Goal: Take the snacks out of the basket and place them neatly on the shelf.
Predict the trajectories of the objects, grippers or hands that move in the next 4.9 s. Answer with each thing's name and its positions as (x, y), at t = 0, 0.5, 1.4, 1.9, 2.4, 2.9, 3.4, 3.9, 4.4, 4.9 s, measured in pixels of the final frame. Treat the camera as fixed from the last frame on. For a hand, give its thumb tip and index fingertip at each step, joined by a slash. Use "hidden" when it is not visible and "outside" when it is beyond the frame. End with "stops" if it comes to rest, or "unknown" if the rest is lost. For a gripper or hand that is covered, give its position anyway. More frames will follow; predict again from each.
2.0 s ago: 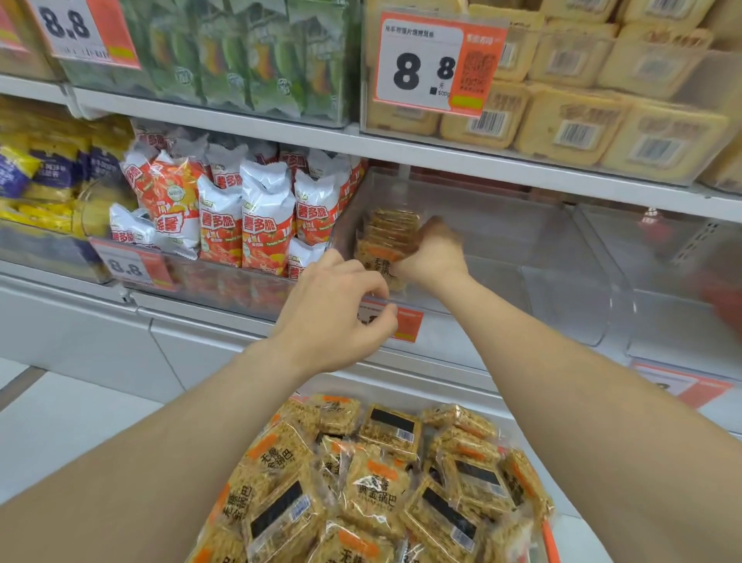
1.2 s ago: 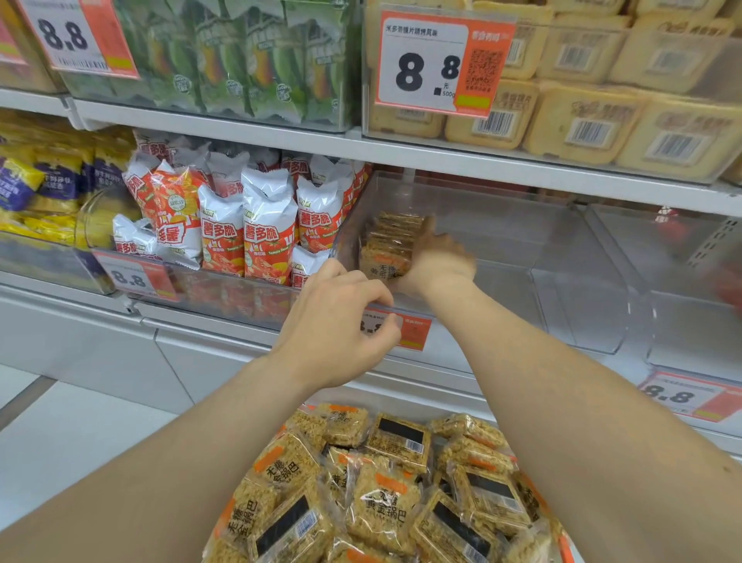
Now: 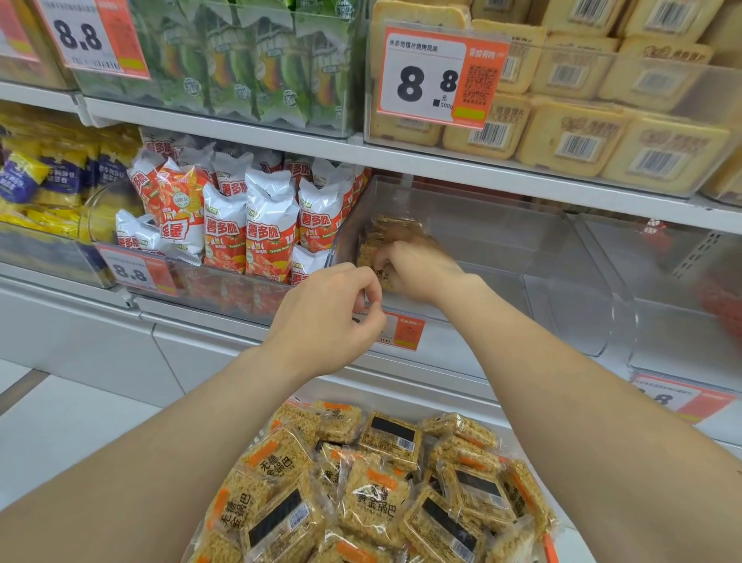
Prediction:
rice cracker packet: (373, 499) (373, 499) (387, 511) (391, 430) (386, 359) (422, 257) (382, 279) (382, 282) (388, 285) (388, 285)
left hand: (376, 306)/(378, 307) (381, 307)/(350, 335) (364, 530)/(359, 484) (368, 418)/(379, 404) (349, 327)/(372, 323) (333, 297)/(351, 286) (368, 307)/(371, 304) (374, 304)/(362, 293) (361, 421)/(344, 418) (333, 556)/(328, 486)
right hand: (394, 269)/(376, 271) (410, 276)/(407, 286) (432, 435)/(427, 431) (443, 420)/(448, 419) (414, 348)/(416, 350) (433, 240)/(441, 241) (390, 273)/(415, 259) (384, 278)/(413, 259) (386, 371)/(396, 377) (406, 441)/(406, 438)

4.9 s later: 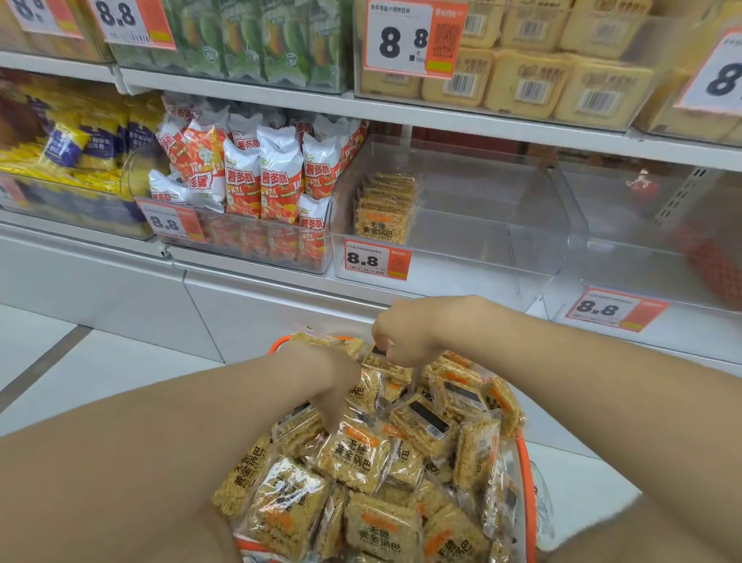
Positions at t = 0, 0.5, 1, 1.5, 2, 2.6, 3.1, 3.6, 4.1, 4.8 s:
rice cracker packet: (299, 426) (346, 363) (382, 282) (401, 221) (378, 233) stops
rice cracker packet: (475, 454) (475, 454) (475, 454) (475, 454) (475, 454) (475, 454) (475, 454) (471, 455) (429, 361) (424, 248)
left hand: (340, 432)/(336, 390) (355, 327)/(381, 322) (358, 232)/(348, 263) (344, 199)/(350, 219) (363, 241)/(359, 235) (364, 242)/(358, 232) (389, 334)/(380, 337) (422, 379)/(414, 376) (430, 373)/(426, 330) (431, 266)/(428, 251)
right hand: (396, 346)/(398, 348) (400, 336)/(389, 319) (409, 285)/(406, 262) (420, 194)/(422, 199) (385, 227)/(397, 220) (388, 225)/(395, 223) (439, 323)/(442, 333) (484, 436)/(470, 417) (430, 333)/(426, 335) (454, 216)/(439, 244)

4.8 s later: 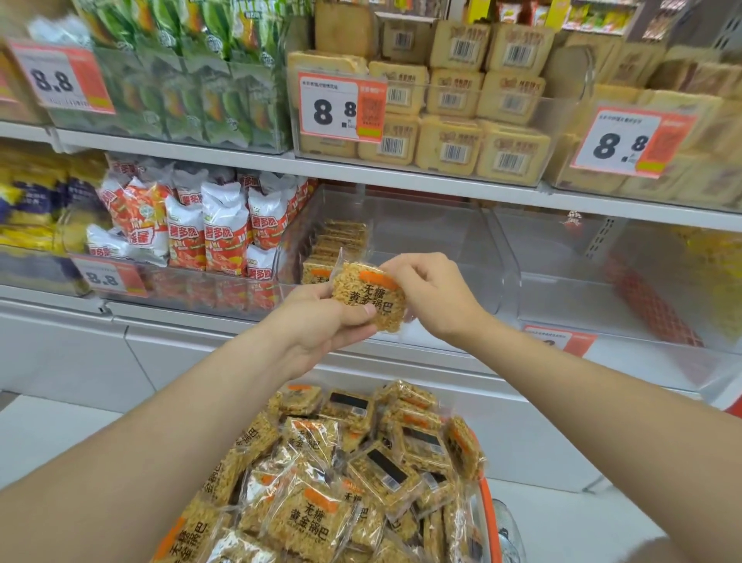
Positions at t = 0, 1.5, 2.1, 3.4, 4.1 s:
rice cracker packet: (369, 295) (319, 278) stops
rice cracker packet: (310, 519) (310, 519) (311, 519) (357, 329) (359, 256)
left hand: (374, 314)/(372, 298) (297, 294)/(290, 293) (311, 513)/(315, 479) (342, 306)/(337, 295) (274, 292)/(287, 277)
right hand: (392, 265)/(381, 292) (342, 260)/(345, 270) (359, 379)/(355, 392) (375, 312)/(360, 308) (382, 251)/(374, 239)

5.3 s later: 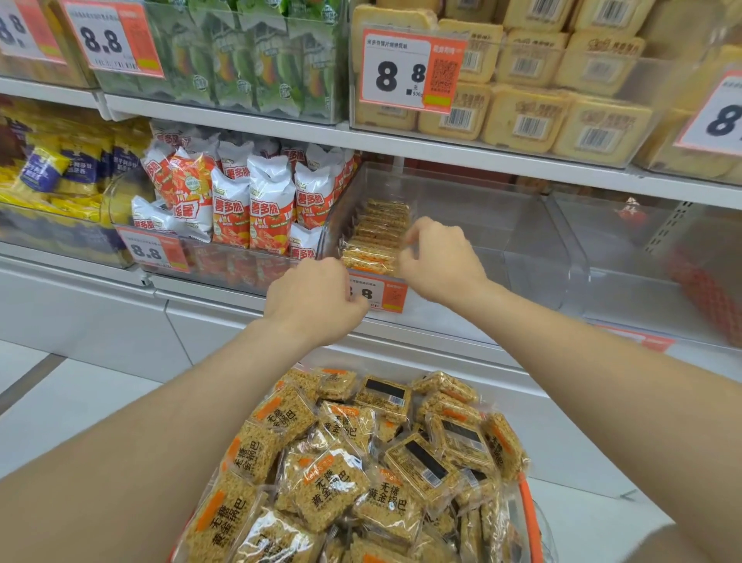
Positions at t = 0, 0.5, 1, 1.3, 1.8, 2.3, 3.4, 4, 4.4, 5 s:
rice cracker packet: (420, 469) (421, 467) (409, 465) (401, 430) (411, 310) (419, 271) (379, 277) (376, 276) (387, 272) (373, 271)
rice cracker packet: (328, 488) (328, 488) (328, 488) (328, 488) (328, 488) (328, 488) (328, 488) (328, 488) (328, 488) (321, 505)
left hand: (354, 294)/(341, 305) (399, 422)/(385, 422) (388, 426)/(387, 424) (369, 437)/(394, 400) (410, 318)/(394, 316) (377, 272)/(371, 256) (341, 277)/(354, 262) (335, 274)/(354, 263) (369, 280)/(372, 269) (357, 512)/(360, 445)
right hand: (408, 250)/(409, 244) (443, 478)/(426, 432) (429, 477)/(450, 459) (429, 426)/(438, 428) (435, 292)/(435, 278) (444, 255)/(446, 250) (400, 275)/(423, 272) (401, 275)/(394, 280) (415, 260)/(412, 263) (416, 394)/(435, 405)

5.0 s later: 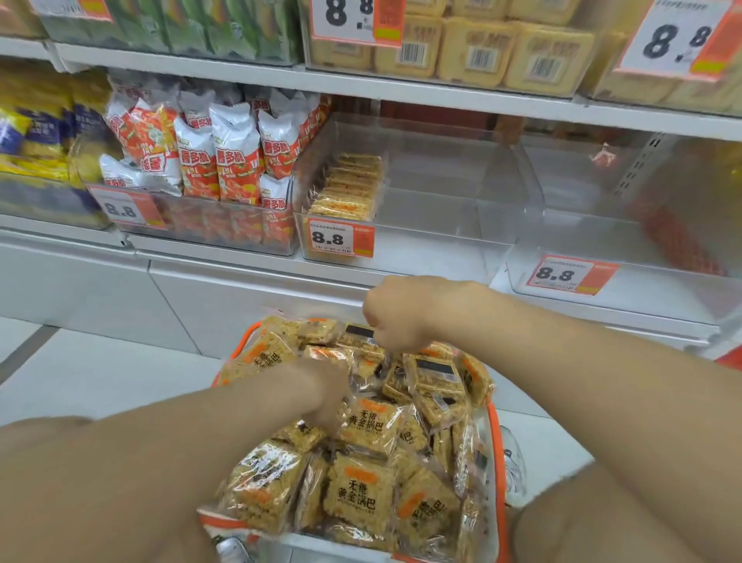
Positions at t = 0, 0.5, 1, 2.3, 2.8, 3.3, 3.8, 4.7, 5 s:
rice cracker packet: (304, 427) (359, 363) (371, 252) (405, 172) (405, 172) (402, 172) (410, 173) stops
rice cracker packet: (419, 327) (419, 327) (419, 327) (419, 327) (419, 327) (419, 327) (419, 327) (389, 312) (379, 307)
left hand: (337, 431)/(339, 379) (367, 361)/(366, 328) (350, 206)/(356, 229) (396, 214)/(369, 223) (395, 213)/(372, 225) (398, 212)/(370, 222) (386, 206)/(373, 202) (376, 325)/(370, 329) (366, 317)/(368, 299)
right hand: (382, 322)/(399, 330) (398, 328)/(394, 313) (399, 260)/(390, 234) (429, 169)/(430, 157) (427, 180)/(420, 164) (414, 187)/(413, 164) (420, 184)/(418, 181) (426, 316)/(420, 322) (396, 298)/(402, 289)

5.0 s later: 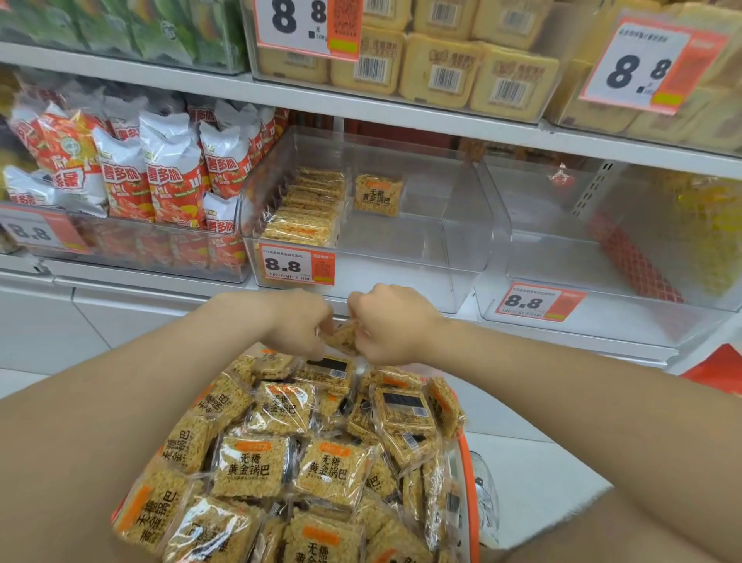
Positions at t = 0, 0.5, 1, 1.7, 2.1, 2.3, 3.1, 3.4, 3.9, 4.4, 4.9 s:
rice cracker packet: (342, 337) (336, 264) (340, 241) (388, 205) (374, 199) stops
rice cracker packet: (403, 410) (403, 410) (403, 410) (403, 410) (403, 410) (403, 410) (403, 410) (403, 410) (399, 414) (372, 340) (342, 289)
left hand: (327, 352)/(329, 329) (332, 262)/(330, 243) (319, 217)/(334, 226) (336, 227)/(323, 243) (337, 226)/(325, 235) (336, 226)/(325, 233) (350, 262)/(324, 284) (353, 368)/(341, 367) (350, 357)/(342, 363) (358, 324)/(355, 306) (327, 271)/(323, 275)
right hand: (360, 330)/(366, 319) (378, 225)/(357, 225) (369, 216)/(356, 219) (413, 203)/(414, 192) (404, 197)/(404, 181) (396, 201)/(391, 186) (371, 216)/(378, 221) (396, 370)/(402, 375) (402, 427)/(368, 386) (353, 312)/(356, 330) (352, 263)/(349, 267)

